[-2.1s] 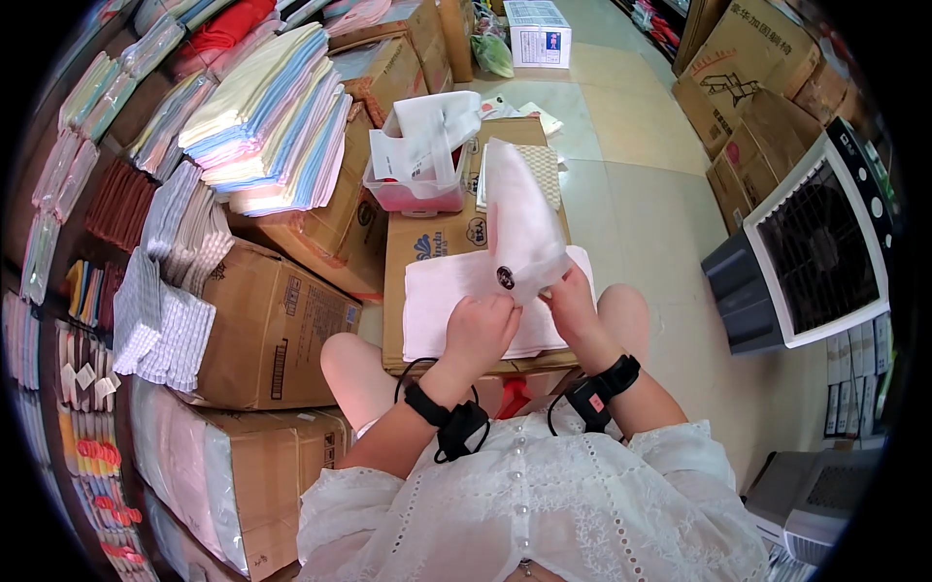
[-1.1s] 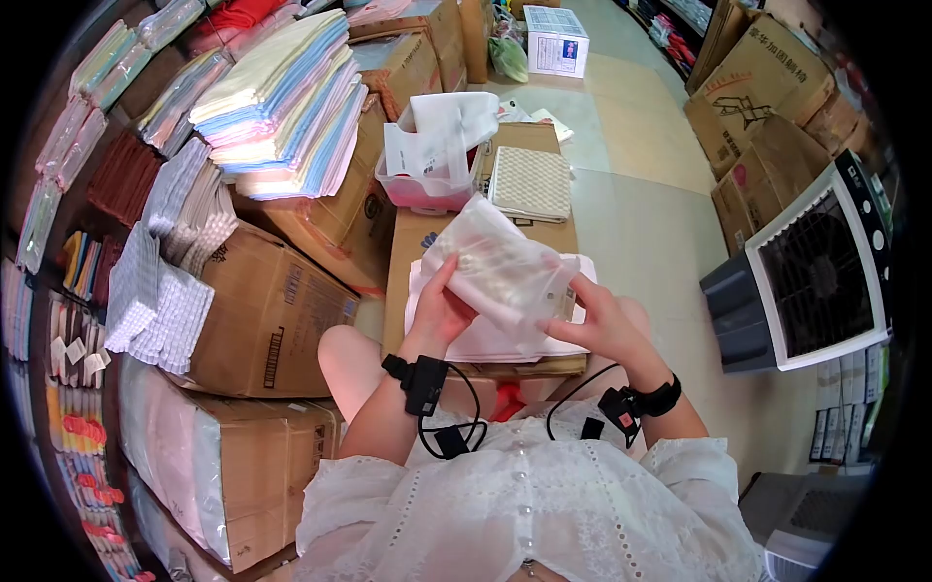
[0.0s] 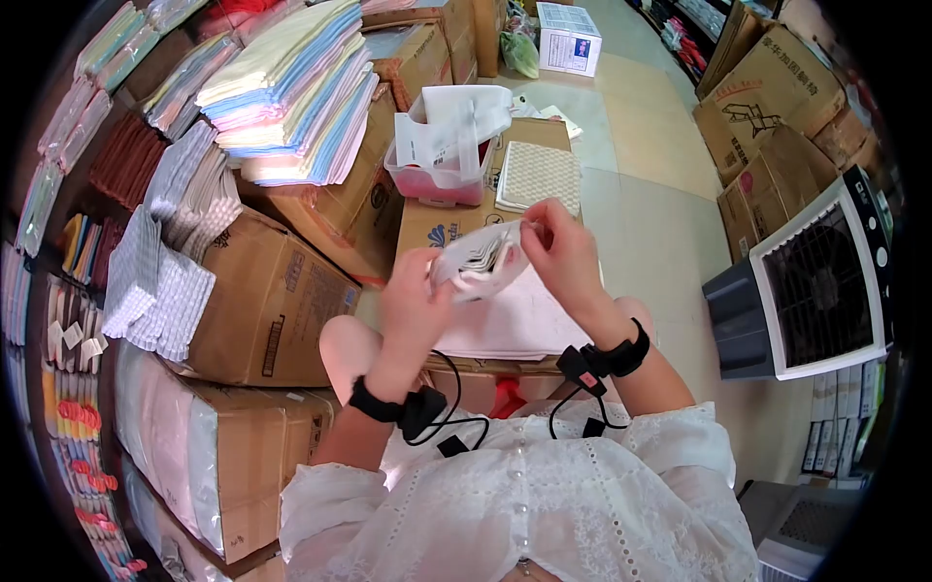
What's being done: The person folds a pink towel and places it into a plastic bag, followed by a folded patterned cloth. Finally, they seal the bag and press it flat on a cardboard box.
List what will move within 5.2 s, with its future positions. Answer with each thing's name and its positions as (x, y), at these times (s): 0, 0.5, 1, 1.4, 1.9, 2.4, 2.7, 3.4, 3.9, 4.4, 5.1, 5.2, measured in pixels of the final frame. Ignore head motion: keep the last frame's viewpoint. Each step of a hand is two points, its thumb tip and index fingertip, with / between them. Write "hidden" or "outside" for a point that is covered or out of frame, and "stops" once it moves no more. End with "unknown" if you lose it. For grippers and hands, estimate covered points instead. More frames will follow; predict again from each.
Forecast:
translucent plastic bag with folded cloths: (481, 262) (513, 234) (504, 273) (500, 276) (499, 290) (496, 292) (489, 297) (506, 296) (509, 295) (504, 296) (497, 295) (497, 294)
left hand: (450, 273)/(434, 243) (465, 198)/(458, 193) (442, 271)/(440, 271) (454, 270)/(455, 260) (440, 265)/(448, 257) (433, 277)/(437, 268) (422, 267)/(429, 261) (427, 276)/(430, 286) (454, 286)/(465, 277) (452, 300)/(465, 293) (456, 298)/(465, 279) (453, 300)/(461, 282)
right hand: (526, 224)/(533, 217) (569, 193)/(569, 193) (548, 279)/(546, 276) (562, 241)/(570, 251) (564, 266)/(569, 276) (559, 234)/(559, 243) (547, 236)/(548, 246) (563, 234)/(562, 245) (558, 245)/(559, 251) (549, 272)/(564, 248) (520, 328)/(525, 269) (527, 328)/(535, 266)

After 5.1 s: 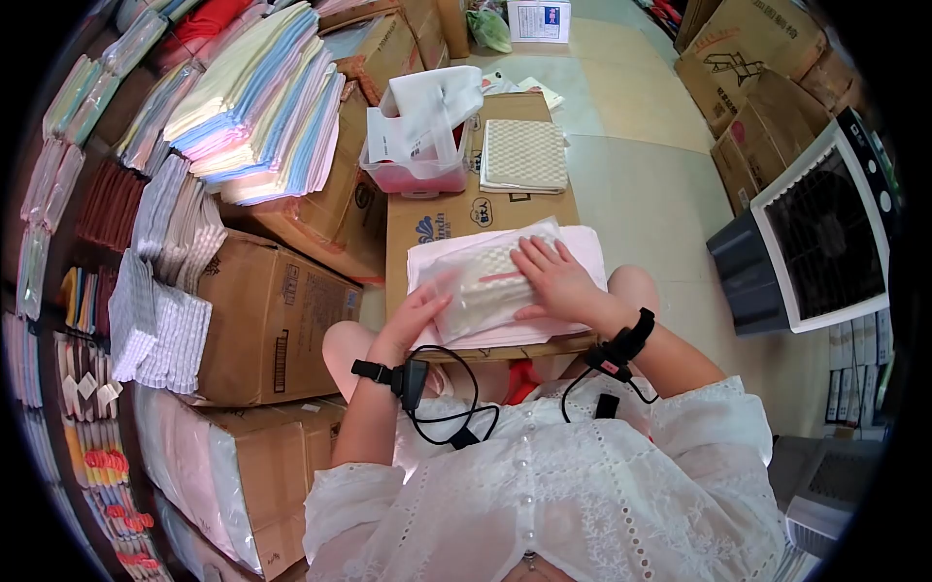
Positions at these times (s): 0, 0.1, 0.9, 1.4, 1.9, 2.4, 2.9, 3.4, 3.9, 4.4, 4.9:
translucent plastic bag with folded cloths: (491, 282) (491, 281) (495, 284) (496, 284) (506, 284) (503, 279) (502, 273) (501, 247) (508, 275) stops
left hand: (449, 291)/(456, 269) (446, 293)/(453, 273) (431, 289)/(435, 298) (437, 290)/(442, 300) (426, 256)/(426, 260) (414, 251)/(416, 256) (445, 280)/(456, 289) (440, 281)/(453, 285) (456, 306)/(460, 316) (429, 303)/(435, 302) (444, 293)/(444, 281)
right hand: (519, 313)/(517, 251) (527, 312)/(526, 247) (525, 349)/(504, 292) (548, 266)/(555, 229) (554, 211)/(555, 219) (565, 210)/(565, 220) (562, 250)/(568, 256) (575, 195)/(579, 196) (566, 234)/(565, 225) (531, 308)/(529, 298) (535, 353)/(522, 341)

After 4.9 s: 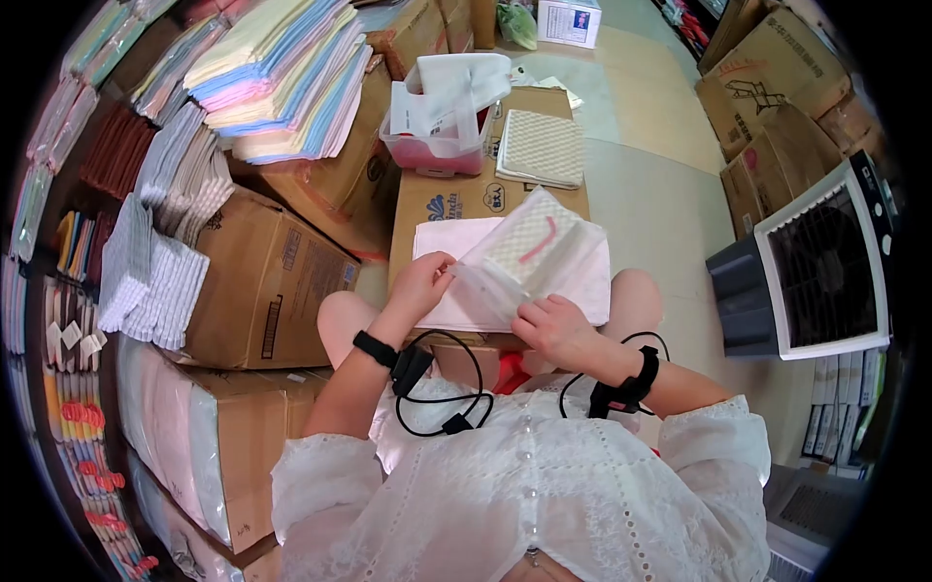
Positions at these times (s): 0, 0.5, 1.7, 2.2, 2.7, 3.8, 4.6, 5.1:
translucent plastic bag with folded cloths: (524, 258) (541, 220) (520, 258) (515, 268) (511, 251) (514, 270) stops
left hand: (451, 272)/(451, 260) (463, 212)/(459, 207) (481, 222)/(482, 223) (465, 233)/(467, 227) (450, 211)/(462, 204) (464, 220)/(471, 213) (442, 229)/(448, 220) (448, 226)/(446, 220)
right hand: (536, 342)/(526, 328) (620, 205)/(633, 207) (584, 218)/(577, 210) (578, 226)/(579, 225) (576, 208)/(574, 202) (544, 225)/(539, 211) stops

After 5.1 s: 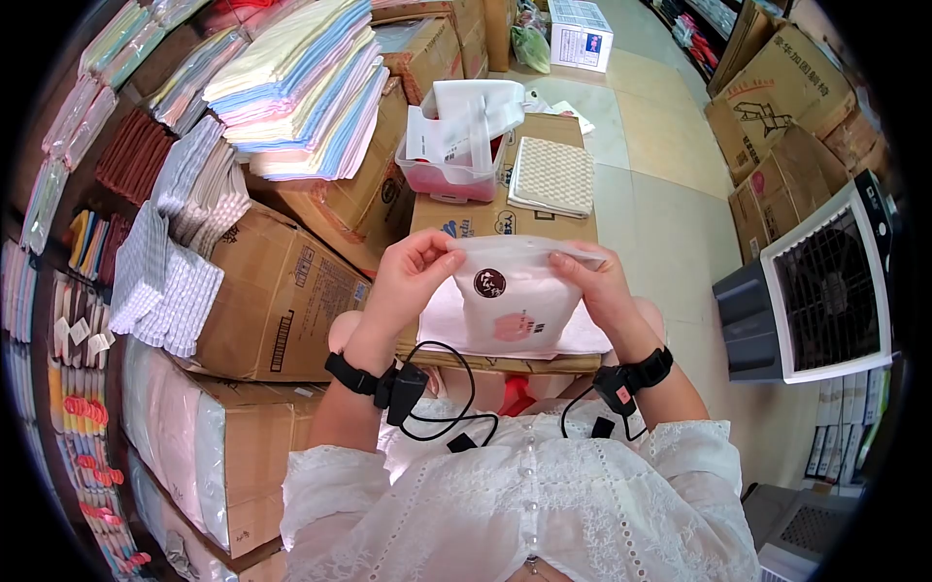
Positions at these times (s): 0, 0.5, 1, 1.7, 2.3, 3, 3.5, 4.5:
left hand: (460, 256)/(459, 250) (463, 274)/(471, 263) (457, 269)/(460, 262) (467, 266)/(469, 261) (487, 268)/(484, 261) (503, 264)/(494, 259) (511, 261)/(503, 259) (528, 262)/(516, 255)

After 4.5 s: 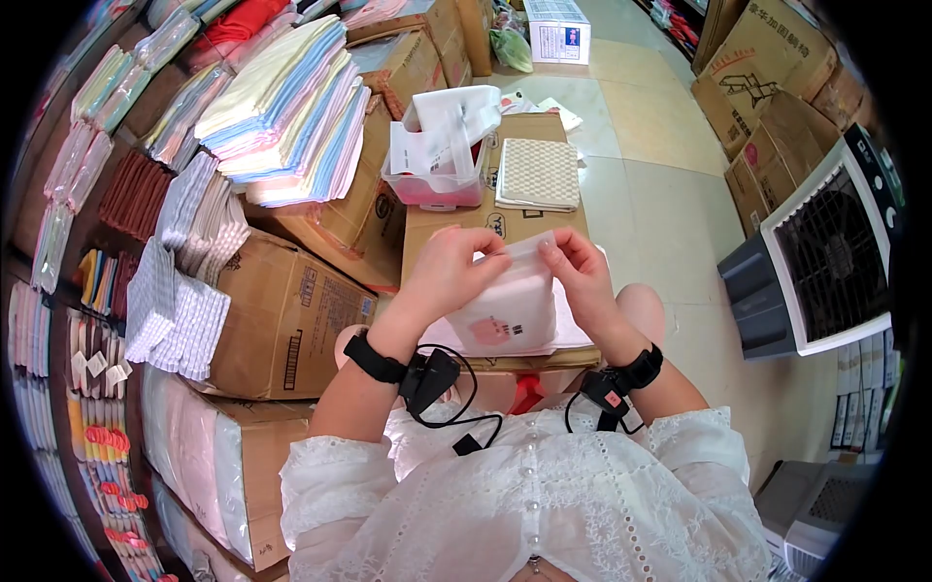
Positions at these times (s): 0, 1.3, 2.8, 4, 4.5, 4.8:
left hand: (505, 260)/(495, 254) (530, 252)/(517, 247) (523, 263)/(507, 261) (475, 293)/(459, 290) (441, 300)/(428, 295) (425, 303)/(411, 300)
right hand: (545, 241)/(539, 245) (551, 243)/(544, 250) (536, 249)/(536, 258) (541, 259)/(545, 264) (547, 251)/(552, 260) (549, 249)/(553, 258)

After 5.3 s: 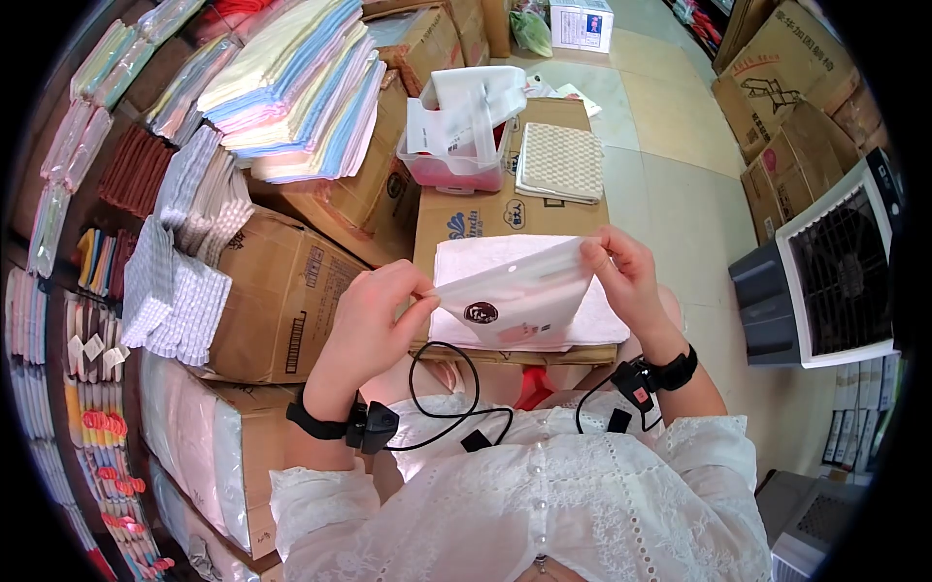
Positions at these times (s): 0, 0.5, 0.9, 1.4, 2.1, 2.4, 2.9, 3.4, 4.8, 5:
translucent plastic bag with folded cloths: (517, 297) (521, 294) (522, 292) (515, 307) (522, 242) (522, 288) (518, 282) (526, 284) (523, 289) (523, 291)
left hand: (433, 299)/(423, 293) (436, 280)/(437, 276) (471, 273)/(472, 268) (476, 282)/(477, 276) (453, 253)/(462, 248) (461, 314)/(465, 315) (520, 277)/(512, 247) (514, 261)/(503, 233) (504, 285)/(483, 257) (476, 282)/(457, 263)
right hand: (584, 244)/(587, 254) (588, 238)/(588, 251) (571, 233)/(578, 221) (564, 266)/(573, 257) (608, 234)/(598, 231) (591, 306)/(588, 303) (527, 294)/(526, 257) (534, 266)/(530, 234) (551, 282)/(560, 253) (562, 281)/(571, 256)

